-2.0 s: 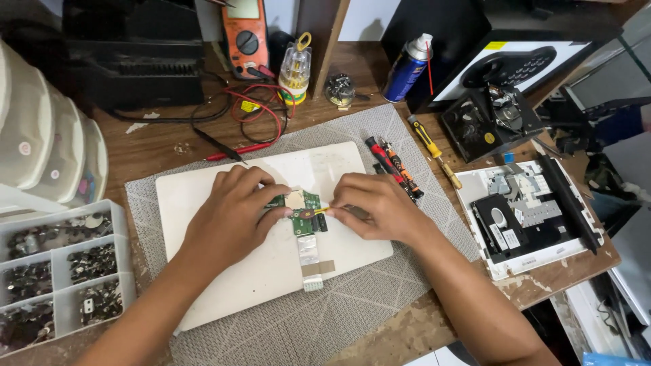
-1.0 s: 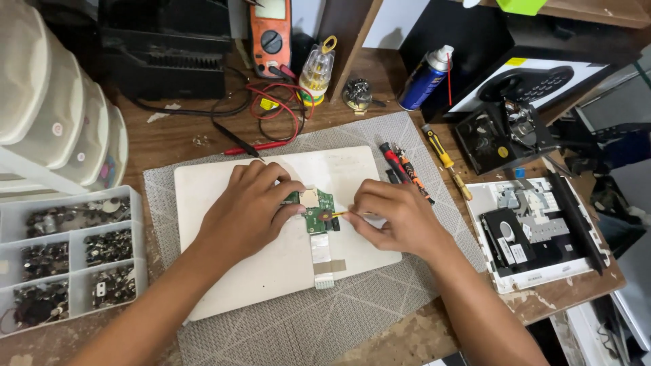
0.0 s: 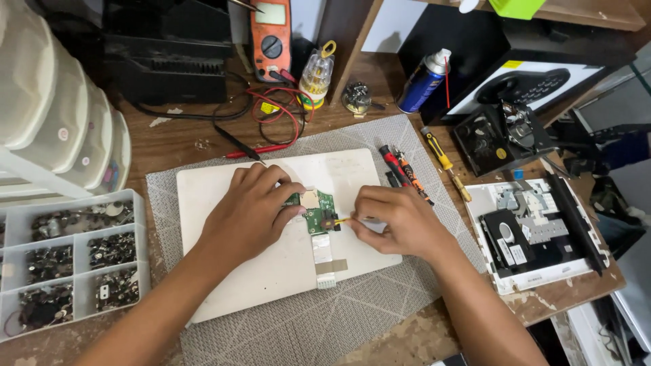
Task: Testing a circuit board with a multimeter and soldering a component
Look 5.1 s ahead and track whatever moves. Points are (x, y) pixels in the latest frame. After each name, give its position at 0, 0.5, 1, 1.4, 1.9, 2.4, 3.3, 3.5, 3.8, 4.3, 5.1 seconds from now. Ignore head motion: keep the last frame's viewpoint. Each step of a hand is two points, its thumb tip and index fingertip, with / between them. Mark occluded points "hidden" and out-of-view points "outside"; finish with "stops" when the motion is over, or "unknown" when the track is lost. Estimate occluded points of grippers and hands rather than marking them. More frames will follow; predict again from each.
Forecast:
green circuit board with ribbon cable: (317, 208) (317, 210) (314, 207) (325, 208) (322, 207) (321, 210) (313, 209) (307, 214) (304, 212) (301, 214) (309, 209)
yellow utility knife: (344, 221) (335, 210) (349, 199) (343, 200) (333, 209) (329, 209) (305, 215) (300, 214) (299, 213) (288, 216) (315, 204)
left hand: (298, 209)/(301, 192) (297, 209)/(301, 194) (293, 214)/(302, 182) (291, 213)/(307, 194) (288, 216)/(301, 197) (288, 223)/(302, 205) (289, 225)/(305, 211) (291, 222)/(306, 209) (290, 223)/(306, 203) (294, 223)/(314, 198) (293, 224)/(316, 192)
right hand: (348, 218)/(361, 226) (344, 210)/(355, 219) (350, 200)/(361, 206) (349, 202)/(352, 206) (341, 210)/(340, 211) (336, 208)/(335, 209) (320, 214)/(315, 215) (318, 215)/(314, 215) (317, 214)/(315, 214) (303, 214)/(301, 214) (328, 204)/(325, 205)

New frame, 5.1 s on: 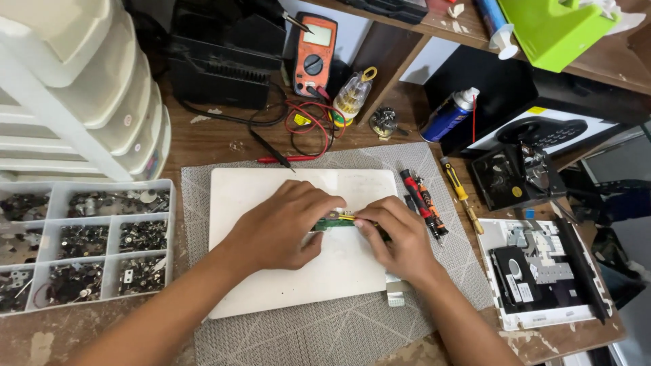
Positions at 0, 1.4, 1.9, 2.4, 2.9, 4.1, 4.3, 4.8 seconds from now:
green circuit board with ribbon cable: (336, 222) (372, 226) (363, 226) (362, 226) (339, 252) (337, 279) stops
yellow utility knife: (349, 218) (445, 250) (445, 250) (445, 250) (445, 250) hidden hidden hidden
small black brush: (411, 204) (411, 204) (413, 207) (401, 199) (372, 240) (376, 223) (378, 221) (374, 225)
left hand: (318, 234)/(344, 206) (322, 235)/(329, 215) (321, 234)/(328, 217) (317, 221)/(327, 191) (330, 212)/(328, 193) (351, 241)/(348, 224) stops
right hand: (356, 219)/(353, 220) (421, 210)/(419, 200) (414, 218)/(409, 204) (402, 217)/(400, 203) (362, 245)/(365, 241) (376, 222)/(375, 221) (371, 223)/(375, 221) (369, 228)/(374, 231)

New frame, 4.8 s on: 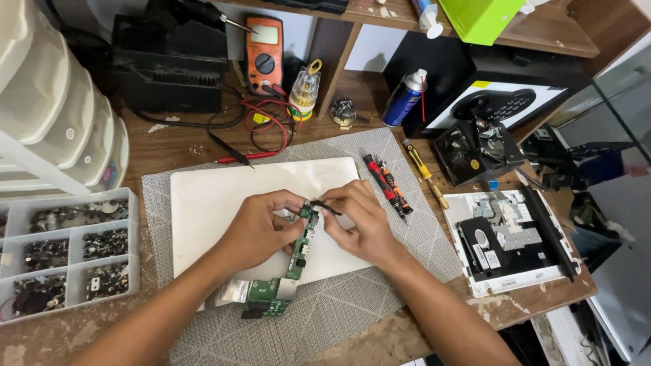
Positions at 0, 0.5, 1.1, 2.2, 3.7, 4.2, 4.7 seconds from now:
small black brush: (327, 207) (331, 206) (329, 209) (320, 214) (339, 191) (334, 194) (341, 191)
right hand: (322, 210)/(327, 213) (327, 208)/(327, 210) (326, 210)/(324, 213) (316, 218)/(317, 218) (336, 194)/(336, 190) (334, 197)/(330, 192) (340, 194)/(336, 189)

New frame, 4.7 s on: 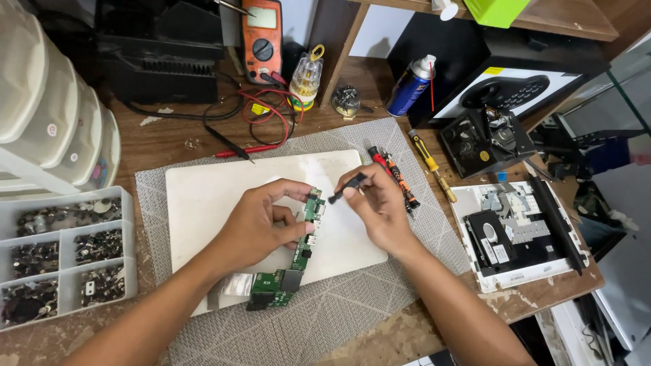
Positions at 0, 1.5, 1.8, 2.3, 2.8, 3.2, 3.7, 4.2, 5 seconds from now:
small black brush: (347, 187) (334, 203) (325, 208) (316, 222) (306, 237) (314, 246) (314, 239) (318, 235) (328, 213)
left hand: (309, 231)/(312, 195) (309, 229)/(309, 190) (304, 226)/(310, 192) (303, 214)/(307, 188) (298, 211)/(302, 188) (295, 208)/(297, 186) (293, 207)/(294, 185) (293, 206)/(293, 184) (296, 211)/(297, 188)
right hand: (346, 190)/(342, 186) (330, 206)/(330, 201) (321, 212)/(320, 208) (311, 235)/(302, 235) (310, 237)/(302, 236) (313, 250)/(307, 250) (312, 244)/(303, 245) (318, 234)/(313, 236) (325, 220)/(322, 210)

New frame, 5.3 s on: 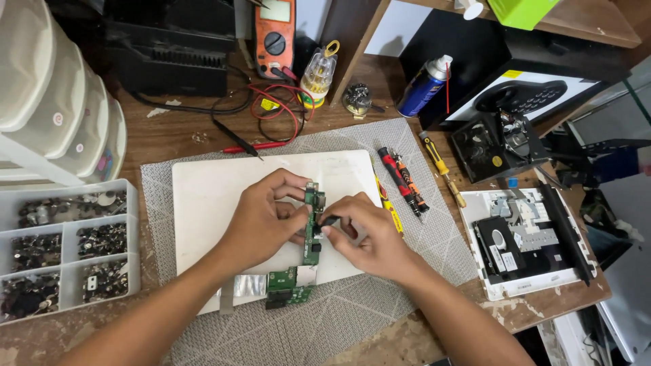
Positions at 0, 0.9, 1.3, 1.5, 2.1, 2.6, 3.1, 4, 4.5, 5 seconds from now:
small black brush: (329, 222) (335, 212) (324, 211) (335, 215) (327, 247) (331, 225) (322, 239) (321, 241) (318, 218) (341, 207)
right hand: (328, 225)/(324, 218) (330, 215)/(325, 211) (327, 223)/(326, 224) (332, 218)/(330, 216) (326, 245)/(320, 245) (330, 235)/(328, 228) (329, 252)/(330, 259) (322, 241)/(313, 236) (329, 225)/(318, 223) (339, 206)/(332, 203)

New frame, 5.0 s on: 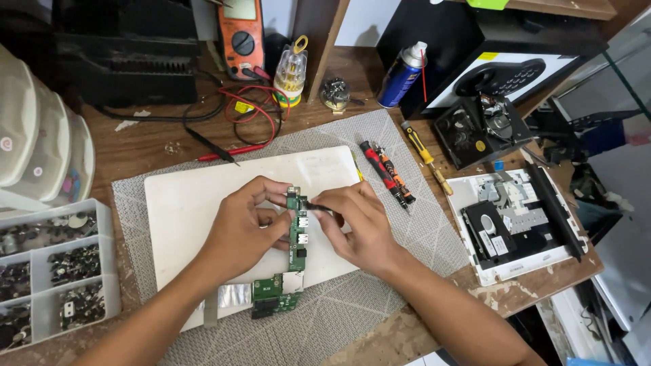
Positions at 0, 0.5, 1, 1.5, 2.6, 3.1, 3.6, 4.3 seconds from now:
green circuit board with ribbon cable: (296, 257) (294, 261) (296, 243) (298, 223) stops
small black brush: (317, 206) (326, 194) (361, 168) (378, 165) (374, 169) (368, 170) (377, 176) hidden
left hand: (290, 217)/(291, 194) (296, 221)/(297, 199) (281, 206)/(277, 177) (281, 205)/(278, 168) (272, 204)/(280, 183) (276, 208)/(284, 179) (281, 212)/(289, 182) (283, 214)/(287, 182)
right hand: (317, 206)/(310, 203) (323, 200)/(321, 194) (359, 177)/(350, 158) (375, 168)/(367, 157) (373, 171)/(368, 161) (357, 177)/(351, 156) (314, 224)/(302, 186) (322, 196)/(305, 174)

